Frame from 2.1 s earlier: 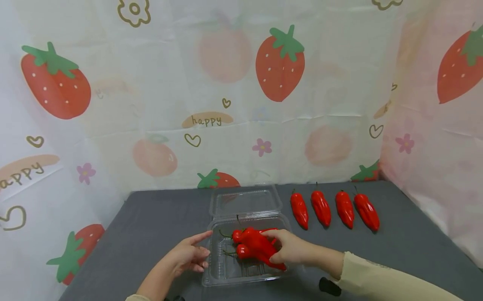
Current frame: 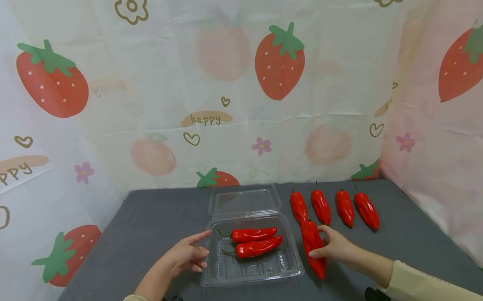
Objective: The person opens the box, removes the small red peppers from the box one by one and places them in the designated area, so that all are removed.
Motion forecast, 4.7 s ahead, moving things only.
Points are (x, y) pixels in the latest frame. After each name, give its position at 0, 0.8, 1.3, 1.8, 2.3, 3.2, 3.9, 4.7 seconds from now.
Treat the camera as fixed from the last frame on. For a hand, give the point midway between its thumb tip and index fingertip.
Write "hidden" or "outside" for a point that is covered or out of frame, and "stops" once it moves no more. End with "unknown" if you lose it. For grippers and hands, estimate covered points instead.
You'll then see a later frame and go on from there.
red chili pepper: (313, 248) (312, 255) (312, 257) stops
right hand: (305, 235) (303, 245) (304, 246) (307, 239) (305, 227) (273, 220) (253, 230) (245, 245)

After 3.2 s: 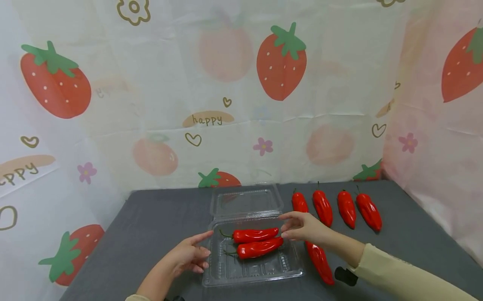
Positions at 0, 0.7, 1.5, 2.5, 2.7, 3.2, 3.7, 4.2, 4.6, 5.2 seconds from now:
red chili pepper: (260, 248) (260, 248) (256, 254) (269, 237) (272, 233) (287, 228) (305, 224) (318, 223) (328, 222) (335, 230)
right hand: (274, 221) (254, 231) (247, 246) (259, 222) (262, 216) (277, 212) (295, 208) (307, 207) (318, 206) (325, 214)

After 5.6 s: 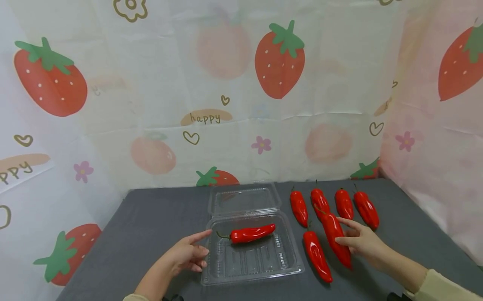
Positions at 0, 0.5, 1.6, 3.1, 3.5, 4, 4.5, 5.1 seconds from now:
red chili pepper: (337, 240) (341, 250) (343, 254) (333, 241) stops
right hand: (326, 223) (329, 231) (330, 236) (314, 216) (297, 207) (281, 207) (265, 213) (252, 221)

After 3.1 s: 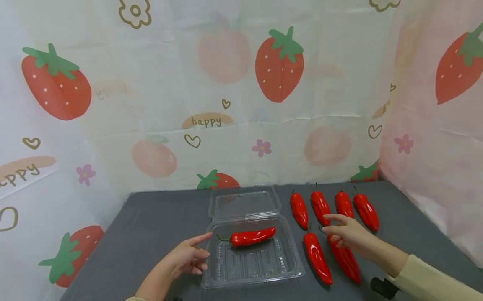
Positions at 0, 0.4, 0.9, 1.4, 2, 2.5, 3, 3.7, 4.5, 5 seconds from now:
red chili pepper: (253, 237) (253, 237) (253, 237) (253, 237) (253, 237) (249, 241) (248, 244) (252, 234) (281, 222) (296, 220)
right hand: (314, 217) (297, 209) (281, 208) (265, 215) (252, 223) (246, 229) (242, 237) (246, 228) (273, 215) (287, 214)

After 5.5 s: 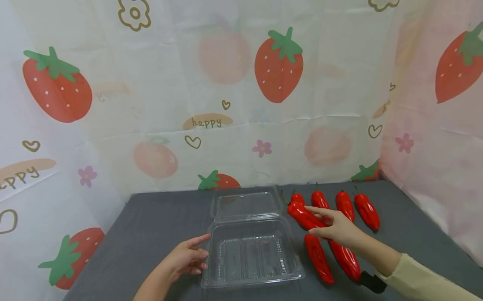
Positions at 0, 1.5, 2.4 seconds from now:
red chili pepper: (308, 220) (345, 222) (362, 243)
right hand: (299, 214) (335, 216) (348, 233)

